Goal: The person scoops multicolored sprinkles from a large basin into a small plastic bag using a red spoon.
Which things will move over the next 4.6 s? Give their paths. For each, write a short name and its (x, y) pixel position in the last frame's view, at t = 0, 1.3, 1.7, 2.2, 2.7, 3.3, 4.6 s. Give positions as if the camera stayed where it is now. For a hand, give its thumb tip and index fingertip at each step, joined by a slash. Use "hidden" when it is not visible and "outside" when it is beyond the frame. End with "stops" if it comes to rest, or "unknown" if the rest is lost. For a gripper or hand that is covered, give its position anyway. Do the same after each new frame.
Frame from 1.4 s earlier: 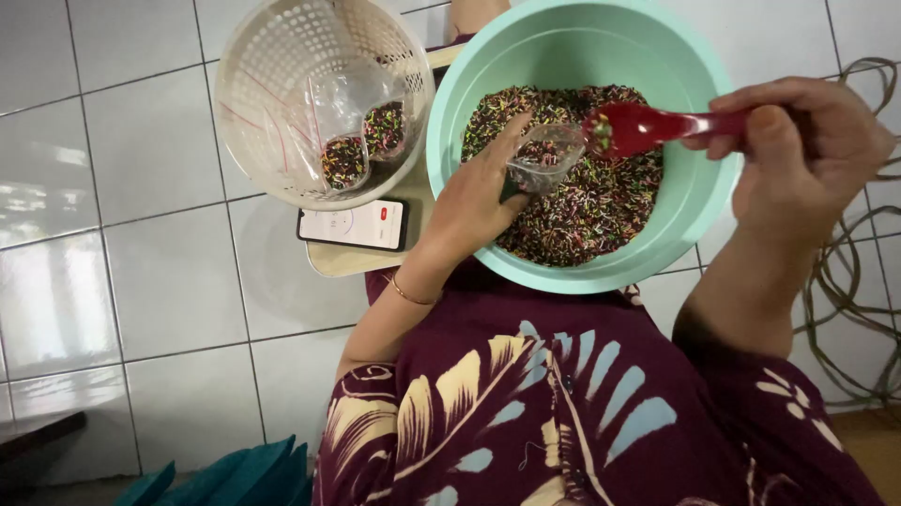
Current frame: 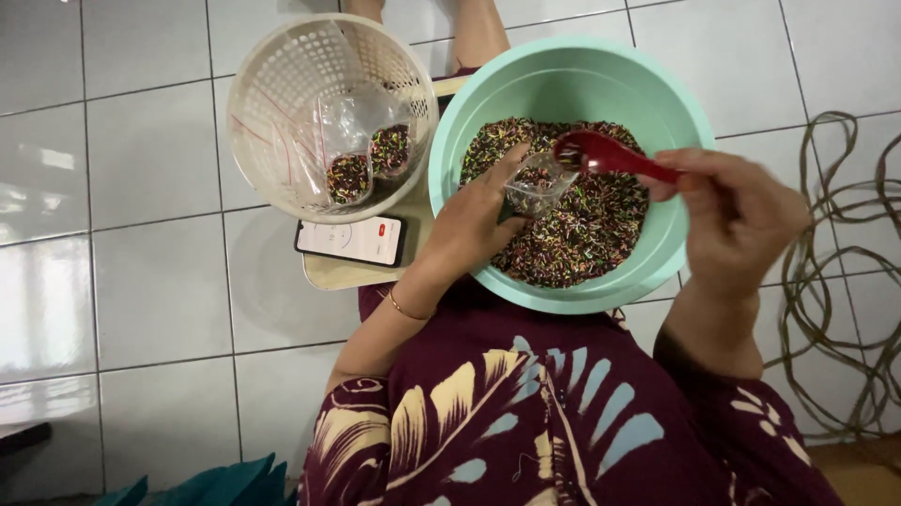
red plastic spoon: (624, 160) (612, 159) (612, 213) (628, 221) (621, 147) (593, 180) (655, 177)
right hand: (687, 169)/(681, 164) (664, 178)/(665, 168) (639, 209)/(631, 199) (675, 203)/(661, 193) (663, 172)/(668, 164) (585, 172)/(579, 154) (730, 155)/(717, 146)

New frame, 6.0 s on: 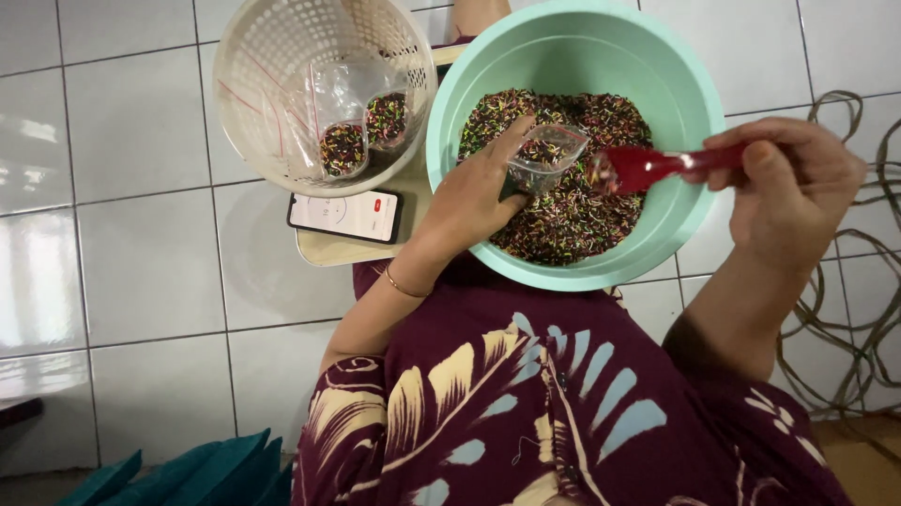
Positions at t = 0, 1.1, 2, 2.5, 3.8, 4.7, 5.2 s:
red plastic spoon: (666, 164) hidden (617, 173) (614, 179) (592, 174) (670, 141) (633, 147)
right hand: (748, 140)/(736, 132) (592, 153)/(577, 141) (644, 167)/(632, 157) (638, 164)/(627, 154) (618, 166)/(606, 163) (760, 120)/(740, 118) (680, 142)/(668, 139)

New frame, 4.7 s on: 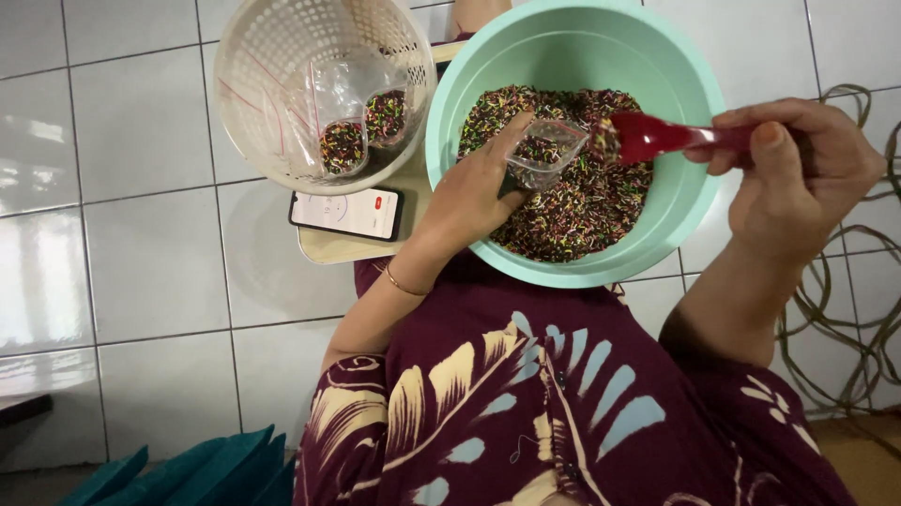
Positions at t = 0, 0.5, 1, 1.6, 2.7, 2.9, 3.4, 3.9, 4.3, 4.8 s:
red plastic spoon: (673, 136) (636, 143) (606, 191) (663, 133) (641, 186) (655, 141) (621, 162) (606, 194) (654, 178) (631, 121)
right hand: (764, 115)/(744, 113) (683, 138)/(671, 134) (631, 178)/(620, 166) (744, 118)/(730, 120) (703, 167)/(682, 168) (737, 132)/(725, 124) (654, 157)/(640, 153) (632, 182)/(613, 178) (724, 152)/(708, 146) (687, 141)/(672, 135)

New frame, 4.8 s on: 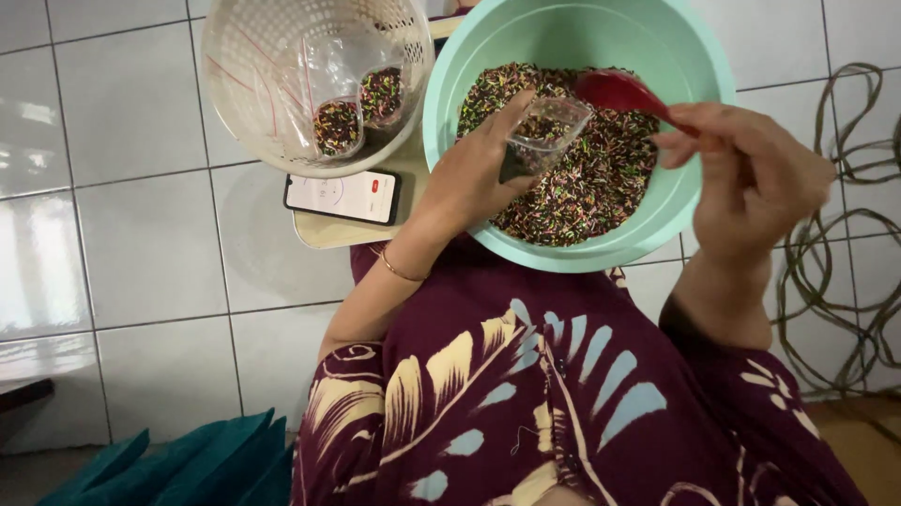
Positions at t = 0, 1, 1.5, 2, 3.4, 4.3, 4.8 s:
red plastic spoon: (643, 100) (647, 184) (671, 117) (636, 158) (628, 179) (631, 109) (638, 185)
right hand: (702, 121)/(687, 116) (698, 155)/(682, 143) (767, 93)/(743, 90) (645, 132)/(645, 100) (641, 156)/(629, 150) (702, 111)/(688, 104) (649, 170)/(640, 159)

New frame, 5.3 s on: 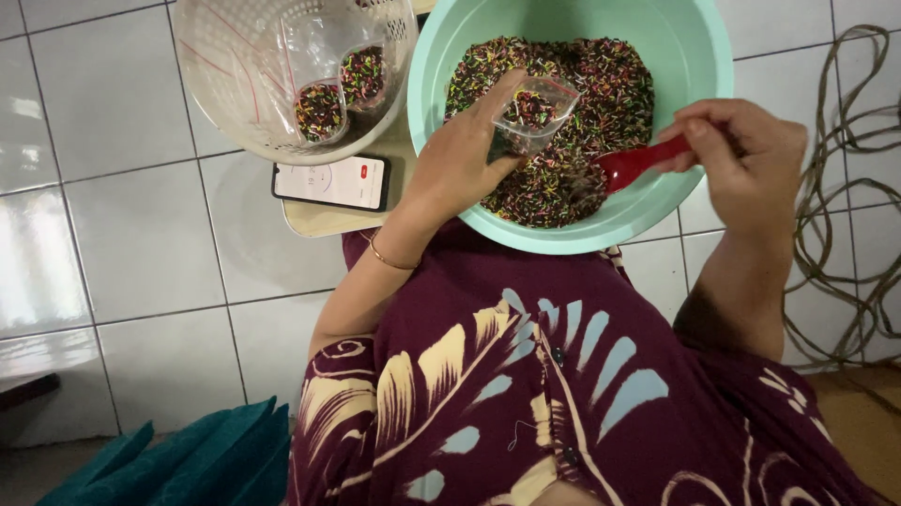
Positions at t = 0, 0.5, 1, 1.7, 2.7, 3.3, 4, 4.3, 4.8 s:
red plastic spoon: (645, 157) (679, 95) (638, 135) (648, 149) hidden (631, 140) (646, 137) (667, 119) (631, 78)
left hand: (521, 160)/(521, 70) (513, 164)/(523, 72) (541, 166)/(525, 66) (532, 157)/(523, 63) (532, 163)/(520, 61) (522, 165)/(519, 65) stops
right hand: (688, 119)/(675, 115) (789, 59)/(778, 57) (686, 114)/(674, 106) (720, 115)/(700, 111) (601, 108)/(558, 107) (644, 127)/(634, 114) (696, 97)/(683, 92) (739, 78)/(719, 74) (699, 71)/(683, 73)

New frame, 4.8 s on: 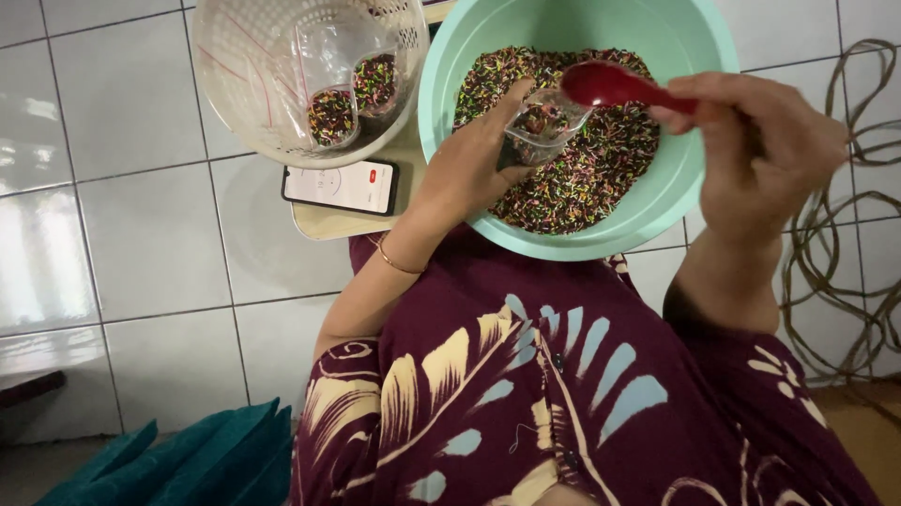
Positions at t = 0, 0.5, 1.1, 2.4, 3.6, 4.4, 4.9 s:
red plastic spoon: (638, 90) (612, 189) (675, 125) (651, 163) (637, 180) (652, 144) (629, 177)
right hand: (705, 84)/(688, 86) (631, 163)/(621, 155) (796, 100)/(767, 95) (728, 134)/(705, 128) (694, 149)/(677, 141) (697, 120)/(682, 118) (659, 143)/(646, 137)

